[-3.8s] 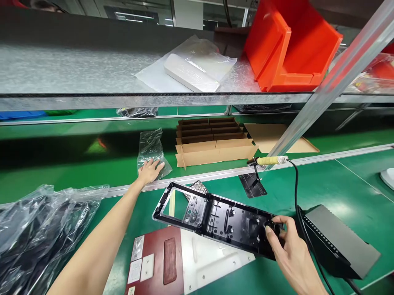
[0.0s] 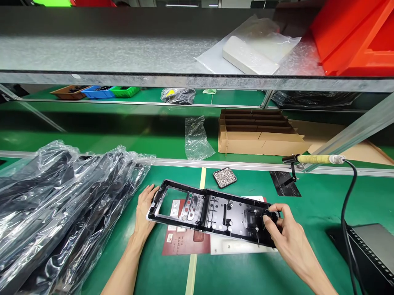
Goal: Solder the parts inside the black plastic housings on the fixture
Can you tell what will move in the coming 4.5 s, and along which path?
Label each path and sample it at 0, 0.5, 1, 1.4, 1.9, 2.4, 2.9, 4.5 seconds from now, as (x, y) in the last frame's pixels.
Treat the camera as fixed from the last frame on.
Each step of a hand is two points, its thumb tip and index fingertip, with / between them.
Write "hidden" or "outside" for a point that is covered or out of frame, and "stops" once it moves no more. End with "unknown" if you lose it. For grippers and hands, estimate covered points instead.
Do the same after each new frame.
black plastic housing: (214, 213) (215, 216) (216, 218) (223, 218) (223, 216) (207, 164) (201, 134) (212, 137)
left hand: (158, 198)/(158, 188) (158, 197)/(159, 188) (157, 195)/(160, 188) (158, 194)/(160, 188) (157, 196)/(160, 188) (159, 193)/(161, 187) (161, 193)/(163, 187) (113, 257)/(118, 255)
right hand: (265, 215)/(269, 214) (266, 216)/(270, 213) (267, 218)/(272, 211) (270, 221)/(278, 211) (269, 220)/(278, 210) (225, 170)/(227, 170) (201, 138)/(203, 140) (197, 273)/(187, 238)

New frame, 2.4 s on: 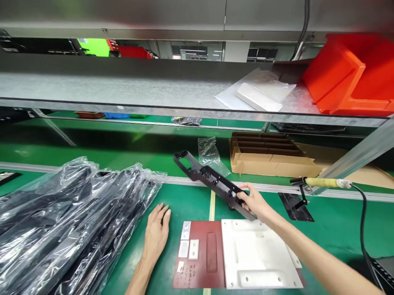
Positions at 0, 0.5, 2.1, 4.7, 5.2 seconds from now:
black plastic housing: (215, 184) (210, 155) (222, 155) stops
black plastic housing: hidden hidden (117, 266) outside outside
left hand: (169, 213)/(169, 207) (170, 214)/(172, 207) (139, 282)/(141, 280) unknown
right hand: (236, 191)/(237, 190) (210, 158)/(212, 160) outside/(204, 266) outside outside

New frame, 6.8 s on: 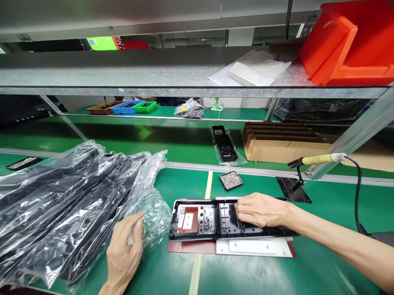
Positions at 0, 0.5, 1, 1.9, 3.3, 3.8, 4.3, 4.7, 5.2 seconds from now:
black plastic housing: (231, 219) (226, 220) (223, 221) stops
left hand: (142, 224)/(146, 216) (144, 234)/(149, 224) (223, 254)/(224, 226) (226, 182)/(228, 183) (253, 225)/(255, 228) (256, 229)/(262, 229) (254, 229)/(259, 228) (251, 231)/(261, 230) (247, 231)/(260, 229)
right hand: (240, 215)/(246, 219) (237, 213)/(237, 219) (264, 241)/(260, 225) (281, 243)/(269, 229) (294, 228)/(283, 222) (295, 228)/(285, 223) (295, 228)/(285, 223) (294, 228)/(285, 223) (324, 189)/(324, 179)

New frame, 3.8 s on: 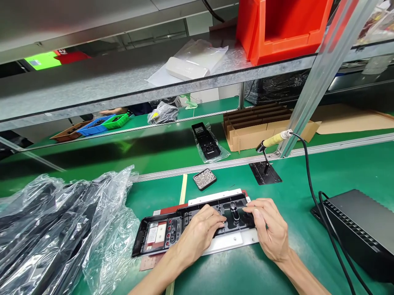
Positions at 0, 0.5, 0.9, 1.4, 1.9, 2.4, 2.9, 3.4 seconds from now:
yellow-handled soldering iron: (273, 140) (273, 140) (273, 140) (273, 140) (273, 136) (258, 183) (221, 201) (219, 203)
left hand: (222, 223)/(229, 221) (220, 224)/(226, 222) (218, 227)/(227, 223) (214, 228)/(224, 224) (200, 226)/(207, 221) (195, 215)/(197, 210) stops
right hand: (256, 213)/(245, 211) (256, 213)/(245, 211) (256, 214)/(246, 211) (277, 169)/(279, 158) (286, 125)/(284, 129) (293, 148)/(263, 167) (223, 176)/(221, 194) (217, 178)/(218, 196)

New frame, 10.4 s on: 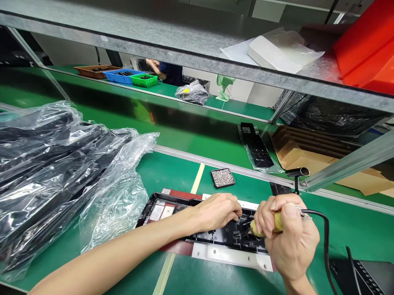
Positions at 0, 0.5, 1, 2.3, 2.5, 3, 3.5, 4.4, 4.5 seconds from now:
left hand: (236, 215)/(240, 219) (236, 216)/(240, 220) (229, 217)/(237, 220) (222, 178)/(221, 182) (224, 179)/(222, 183) (218, 196)/(217, 199) (218, 230)/(216, 237) (207, 234)/(218, 232) (207, 234)/(218, 233)

